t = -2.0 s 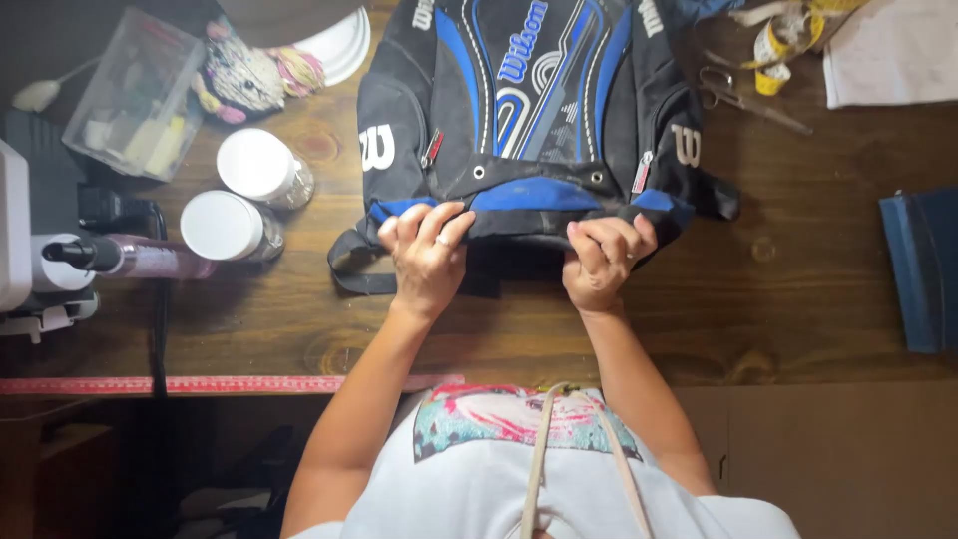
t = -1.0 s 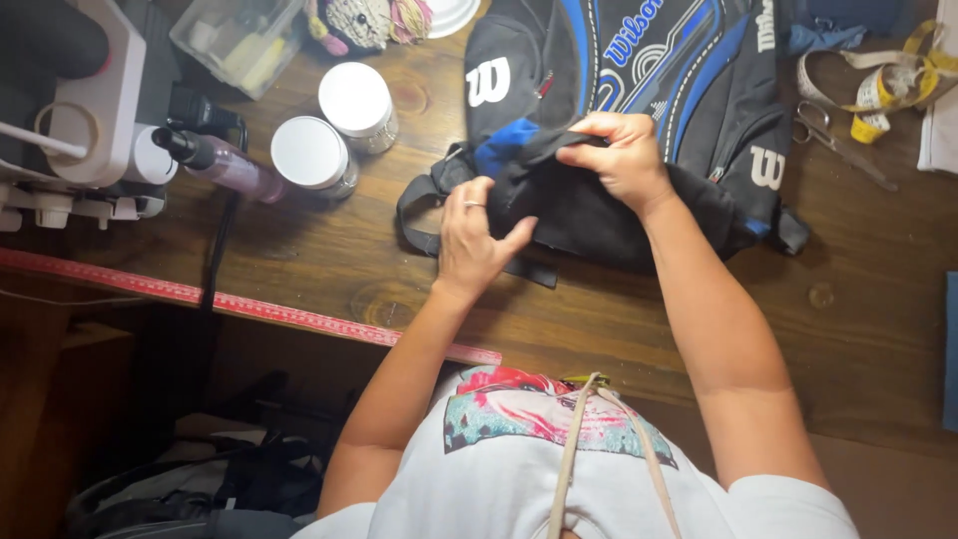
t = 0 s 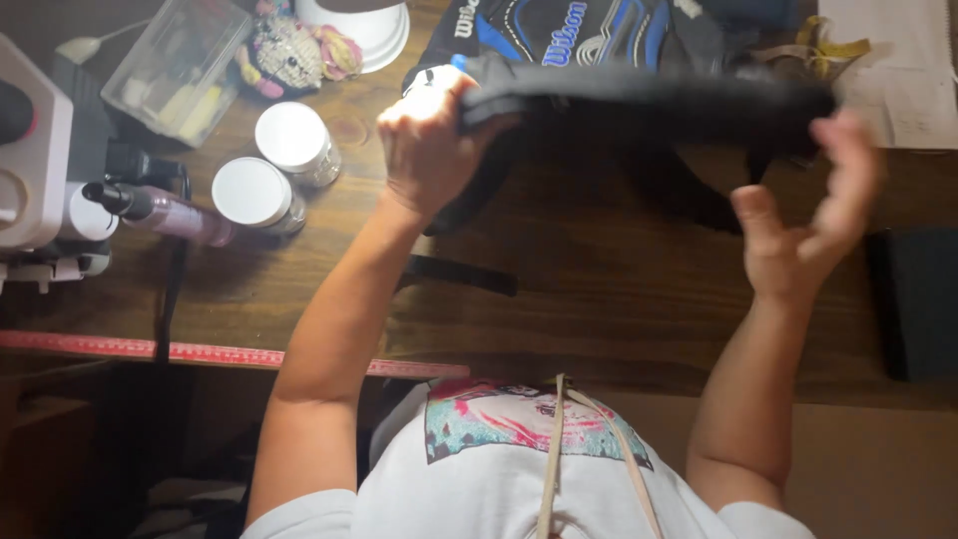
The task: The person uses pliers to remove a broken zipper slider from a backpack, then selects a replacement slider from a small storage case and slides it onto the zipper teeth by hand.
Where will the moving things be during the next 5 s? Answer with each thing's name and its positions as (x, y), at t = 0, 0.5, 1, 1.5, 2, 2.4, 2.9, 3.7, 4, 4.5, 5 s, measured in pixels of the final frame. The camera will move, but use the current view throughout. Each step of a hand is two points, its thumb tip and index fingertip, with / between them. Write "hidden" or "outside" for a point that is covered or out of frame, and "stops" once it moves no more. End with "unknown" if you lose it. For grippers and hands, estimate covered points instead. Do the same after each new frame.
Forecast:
black and blue Wilson backpack: (614, 82) (633, 77) (594, 102) (594, 117) (586, 145) (568, 161) (564, 141) (575, 186) (581, 194) (584, 184) (588, 181)
yellow-green handled snips: (557, 383) (557, 383) (557, 383) (557, 383) (557, 383) (557, 383) (557, 383) (516, 448) (535, 350) (546, 312) (551, 313)
left hand: (513, 119)/(468, 84) (557, 169)/(570, 183) (468, 193)/(485, 197) (506, 201)/(507, 224) (488, 213)/(498, 232) (473, 188)/(473, 221) (479, 193)/(480, 226) (542, 246)/(541, 244) (554, 243)/(550, 246) stops
right hand: (747, 192)/(824, 129) (602, 55)/outside (506, 142)/(520, 122) (525, 189)/(520, 185) (532, 209)/(533, 201) (512, 218)/(514, 202) (501, 227)/(488, 215) (500, 426)/(498, 435) (570, 332)/(513, 305) (547, 288)/(532, 315) (555, 291)/(536, 296)

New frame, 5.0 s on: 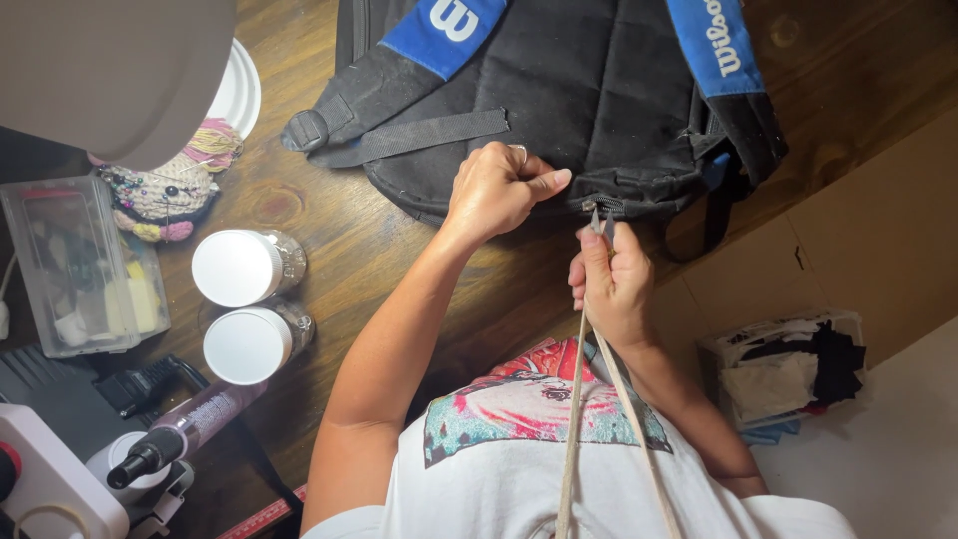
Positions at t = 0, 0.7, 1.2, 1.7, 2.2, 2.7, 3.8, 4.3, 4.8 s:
black and blue Wilson backpack: (554, 90) (489, 76) (502, 64) (512, 93) (512, 105) (512, 105) (510, 110) (503, 114) (501, 113)
yellow-green handled snips: (602, 252) (615, 326) (651, 303) (636, 264) (621, 213) (620, 212) (623, 228) (615, 235) (605, 243)
left hand: (562, 178)/(558, 182) (545, 231)/(534, 237) (626, 201)/(588, 184) (601, 155)/(582, 173) (587, 158)/(570, 187) (588, 157)/(575, 185) (624, 182)/(589, 190) (618, 173)/(580, 193) (620, 179)/(577, 193)
right hand: (594, 231)/(577, 246) (671, 178)/(670, 154) (635, 323)/(659, 294) (633, 224)/(602, 221) (607, 204)/(607, 226) (610, 192)/(598, 219) (605, 207)/(609, 236) (605, 213)/(616, 239) (596, 217)/(595, 252)

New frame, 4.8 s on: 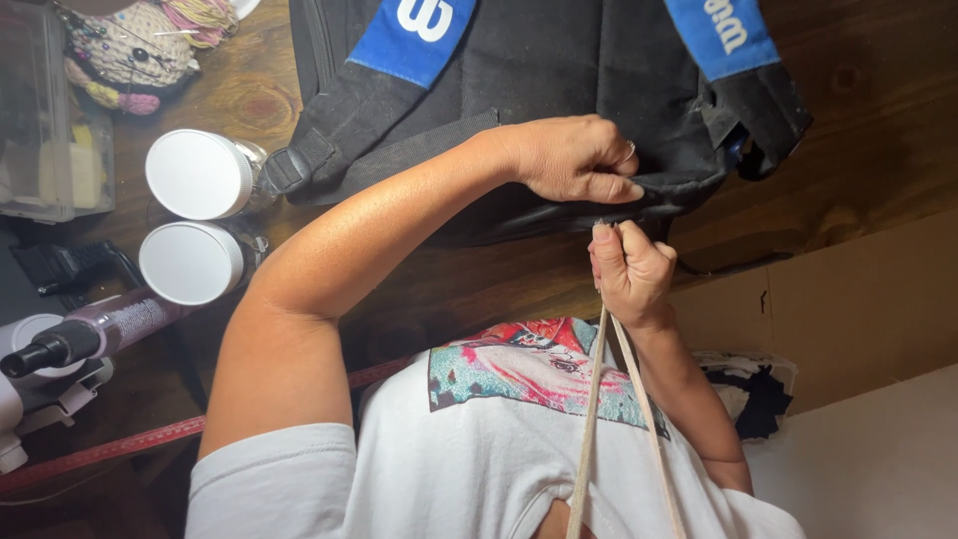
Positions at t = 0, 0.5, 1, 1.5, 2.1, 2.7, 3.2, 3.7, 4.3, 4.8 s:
black and blue Wilson backpack: (539, 82) (537, 93) (552, 92) (543, 97) (544, 99) (550, 97) (550, 97) (565, 98) (549, 95) (549, 93)
yellow-green handled snips: (611, 258) (606, 260) (605, 269) (619, 291) (602, 269) (599, 267) (597, 267) (609, 261) (617, 269) (613, 269)
left hand: (641, 191)/(593, 192) (648, 198)/(594, 200) (648, 196)/(597, 203) (649, 197)/(594, 201) (650, 193)/(595, 202) (651, 192)/(595, 201) (646, 201)/(592, 203) (586, 211)/(581, 199) (721, 233)/(650, 186) (671, 220)/(643, 186)
right hand: (604, 223)/(592, 258) (595, 230)/(599, 257) (619, 235)/(592, 266) (631, 266)/(587, 276) (601, 247)/(595, 294) (601, 244)/(594, 287) (617, 231)/(588, 262) (645, 221)/(608, 256) (637, 235)/(632, 287) (627, 231)/(629, 284)

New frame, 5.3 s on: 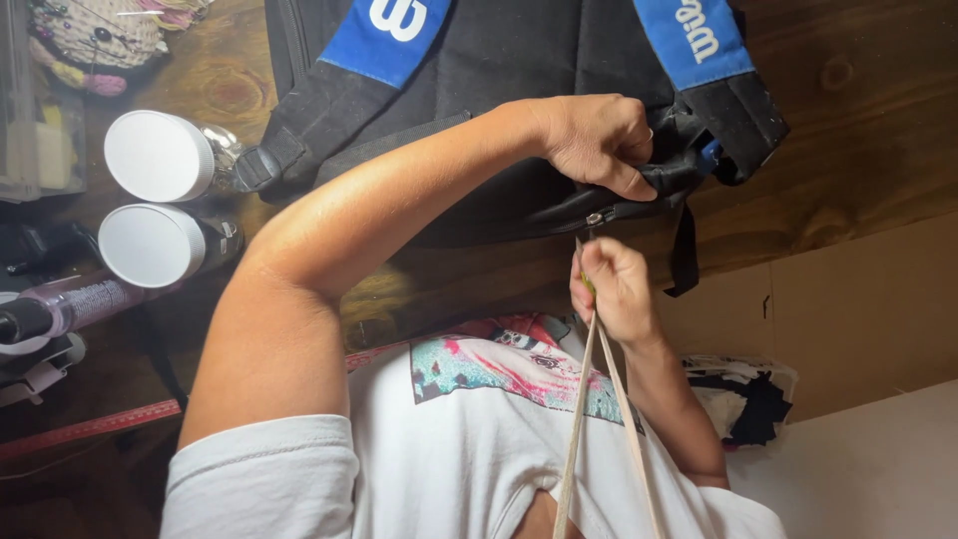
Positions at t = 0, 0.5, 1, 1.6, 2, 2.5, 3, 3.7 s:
black and blue Wilson backpack: (516, 82) (513, 72) outside outside outside (515, 28) (502, 70) (502, 71)
yellow-green handled snips: (587, 273) (575, 354) (500, 350) stops
metal scissors: hidden hidden outside outside (744, 190) (569, 291) (588, 265) (583, 260)
left hand: (648, 197)/(599, 168) (598, 248)/(588, 186) (577, 149)/(548, 165) (577, 147)/(552, 161) (584, 150)/(537, 160) (593, 160)/(566, 170) (588, 155)/(540, 169) (581, 169)/(547, 182)
right hand: (588, 246)/(579, 275) (561, 322)/(565, 302) outside outside (762, 165)/(768, 160) (582, 250)/(583, 259) (603, 222)/(599, 249) (594, 197)/(591, 245)

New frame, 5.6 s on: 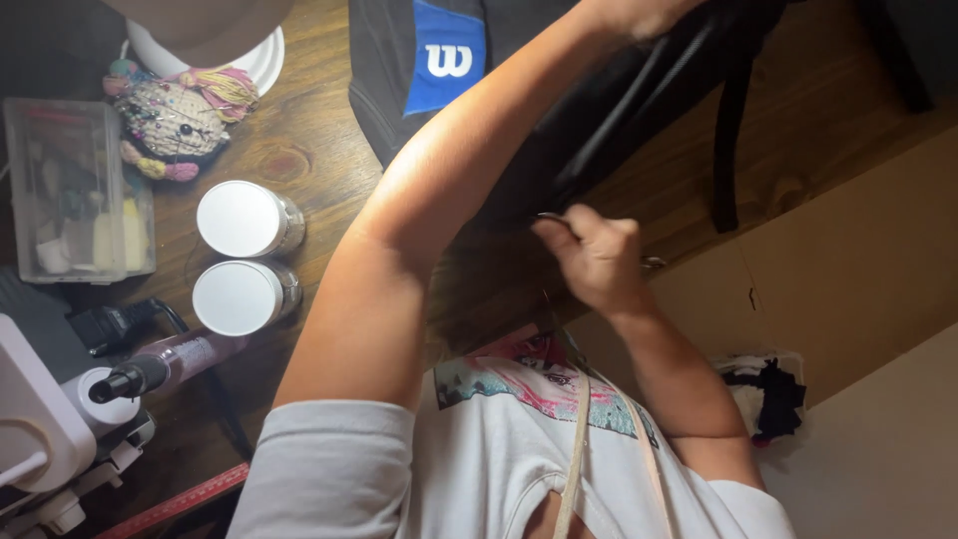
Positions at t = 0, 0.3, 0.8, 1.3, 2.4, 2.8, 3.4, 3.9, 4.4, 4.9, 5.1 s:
black and blue Wilson backpack: (569, 82) (560, 59) (593, 70) (604, 71) (588, 97) (590, 100) (575, 55) (585, 47) (556, 55) (540, 51) (537, 50)
yellow-green handled snips: (563, 332) (563, 332) (563, 332) (563, 332) (563, 332) (563, 332) (563, 332) (563, 332) (550, 155) (522, 130) (514, 136)
metal scissors: (599, 243) (643, 222) (659, 234) (655, 240) (638, 210) (625, 215) (827, 89) (815, 107) stops
left hand: outside/(721, 32) (654, 164)/(636, 133) (682, 111)/(627, 123) (681, 101)/(622, 116) (560, 163)/(553, 189) (549, 160)/(546, 175) (509, 100)/(462, 134) (513, 97)/(465, 131) (512, 104)/(464, 137) stops
right hand: (541, 228)/(569, 246) (619, 198)/(644, 242) (627, 193)/(634, 230) (641, 196)/(647, 237) (622, 151)/(614, 205) (605, 190)/(607, 228) (818, 77)/(802, 93) (636, 259)/(628, 251) (588, 155)/(598, 172) (570, 132)/(614, 136) (569, 138)/(599, 134)

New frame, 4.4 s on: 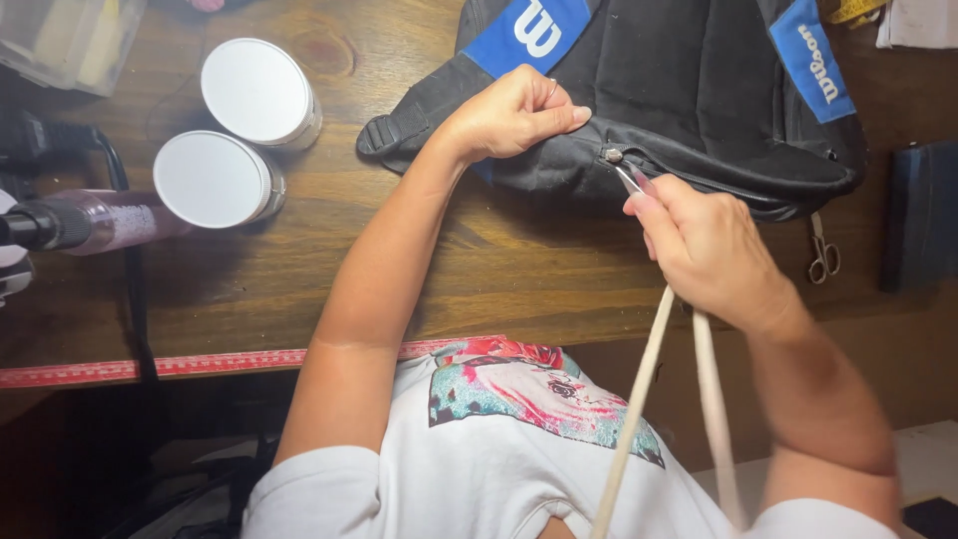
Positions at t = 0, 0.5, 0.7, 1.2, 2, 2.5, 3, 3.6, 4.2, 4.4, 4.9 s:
black and blue Wilson backpack: (659, 90) (647, 78) (645, 75) (643, 78) (643, 77) (643, 83) (642, 86) (649, 97) (654, 106) (656, 104) (653, 93)
yellow-green handled snips: (644, 198) (607, 149) (592, 149) (586, 148) (575, 156) (593, 170) (584, 177) (608, 195) (645, 191) (641, 184) (624, 177)
left hand: (589, 114)/(526, 122) (591, 112)/(527, 123) (591, 114)/(526, 124) (598, 116)/(555, 136) (596, 124)/(555, 140) (596, 145)/(574, 150) (600, 160)/(579, 162) (603, 181)/(579, 173) stops
right hand: (642, 204)/(639, 223) (631, 171)/(668, 196) (628, 177)/(656, 187) (631, 170)/(622, 208) (617, 176)/(613, 217) (633, 175)/(605, 226) (620, 190)/(608, 237) (639, 201)/(592, 244) (634, 230)/(623, 260) (634, 221)/(626, 258) (627, 217)/(611, 238)

